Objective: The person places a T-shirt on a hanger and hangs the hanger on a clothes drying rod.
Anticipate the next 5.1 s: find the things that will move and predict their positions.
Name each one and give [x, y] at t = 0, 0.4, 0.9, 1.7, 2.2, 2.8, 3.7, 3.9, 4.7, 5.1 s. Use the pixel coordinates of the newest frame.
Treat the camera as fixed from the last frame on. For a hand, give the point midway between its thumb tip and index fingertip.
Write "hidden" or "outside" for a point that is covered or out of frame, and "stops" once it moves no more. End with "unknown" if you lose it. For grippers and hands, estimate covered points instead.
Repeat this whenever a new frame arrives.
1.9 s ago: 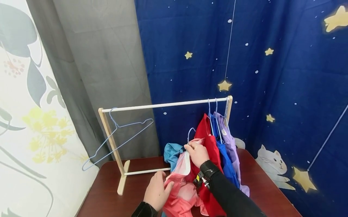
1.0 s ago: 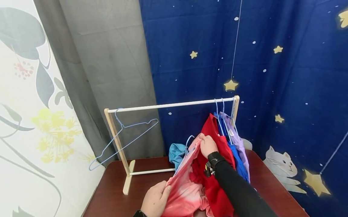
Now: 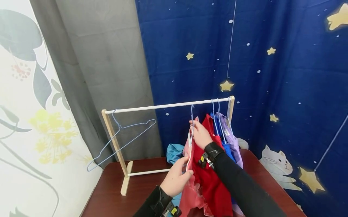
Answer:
pink T-shirt: [191, 184] [198, 170] [202, 157] [198, 153] stops
lavender wire hanger: [192, 125] [201, 120] [205, 120] stops
light blue wire hanger: [121, 134] [121, 134] [121, 134] [121, 134] [121, 134] [122, 134] [129, 131] [124, 127] [145, 161] [150, 165]
teal T-shirt: [175, 155] [175, 155] [175, 155] [175, 155] [175, 155] [175, 155] [175, 155] [175, 155] [175, 155] [171, 171]
left hand: [194, 163] [205, 154] [213, 149] [193, 161] [142, 158] [110, 147] [124, 152] [124, 151] [144, 185] [148, 189]
right hand: [193, 125] [204, 118] [209, 127] [182, 142] [177, 161] [189, 168] [190, 172] [187, 172] [169, 172] [183, 165]

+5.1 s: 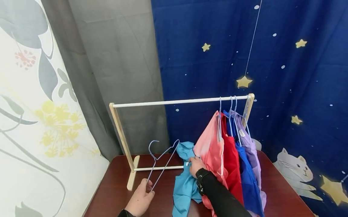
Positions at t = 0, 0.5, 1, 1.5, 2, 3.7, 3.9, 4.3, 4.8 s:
light blue wire hanger: [159, 164] [162, 168] [160, 166] [162, 169] [161, 165] [164, 168] [163, 169] [161, 171] [163, 175]
left hand: [156, 188] [159, 192] [158, 190] [159, 192] [160, 189] [161, 193] [159, 193] [156, 198] [158, 202]
right hand: [192, 164] [194, 166] [188, 172] [179, 175] [191, 162] [195, 159] [193, 154] [197, 147] [202, 145]

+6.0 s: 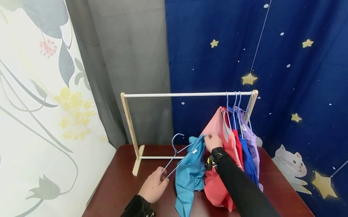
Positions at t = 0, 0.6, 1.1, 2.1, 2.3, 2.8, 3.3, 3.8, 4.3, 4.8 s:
light blue wire hanger: [179, 156] [182, 155] [181, 154] [189, 145] [191, 144] [194, 143] [197, 139] [191, 142] [193, 142] [186, 141]
teal T-shirt: [190, 172] [189, 173] [189, 175] [188, 171] [190, 171] [184, 173] [181, 171] [181, 168] [184, 166] [183, 163]
left hand: [170, 178] [173, 178] [175, 174] [177, 166] [177, 175] [164, 181] [160, 169] [172, 159] [178, 150] [170, 158]
right hand: [209, 138] [200, 142] [191, 143] [192, 140] [194, 138] [196, 136] [198, 133] [191, 136] [192, 138] [189, 134]

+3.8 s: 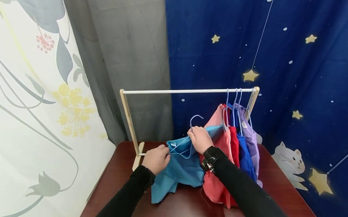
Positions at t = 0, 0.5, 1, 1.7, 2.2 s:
light blue wire hanger: [191, 139] [193, 139] [186, 138] [179, 136] [189, 129]
teal T-shirt: [181, 165] [184, 163] [183, 160] [181, 158] [185, 157]
left hand: [172, 156] [178, 147] [170, 155] [164, 158] [175, 165]
right hand: [191, 133] [192, 135] [189, 131] [205, 122] [193, 122]

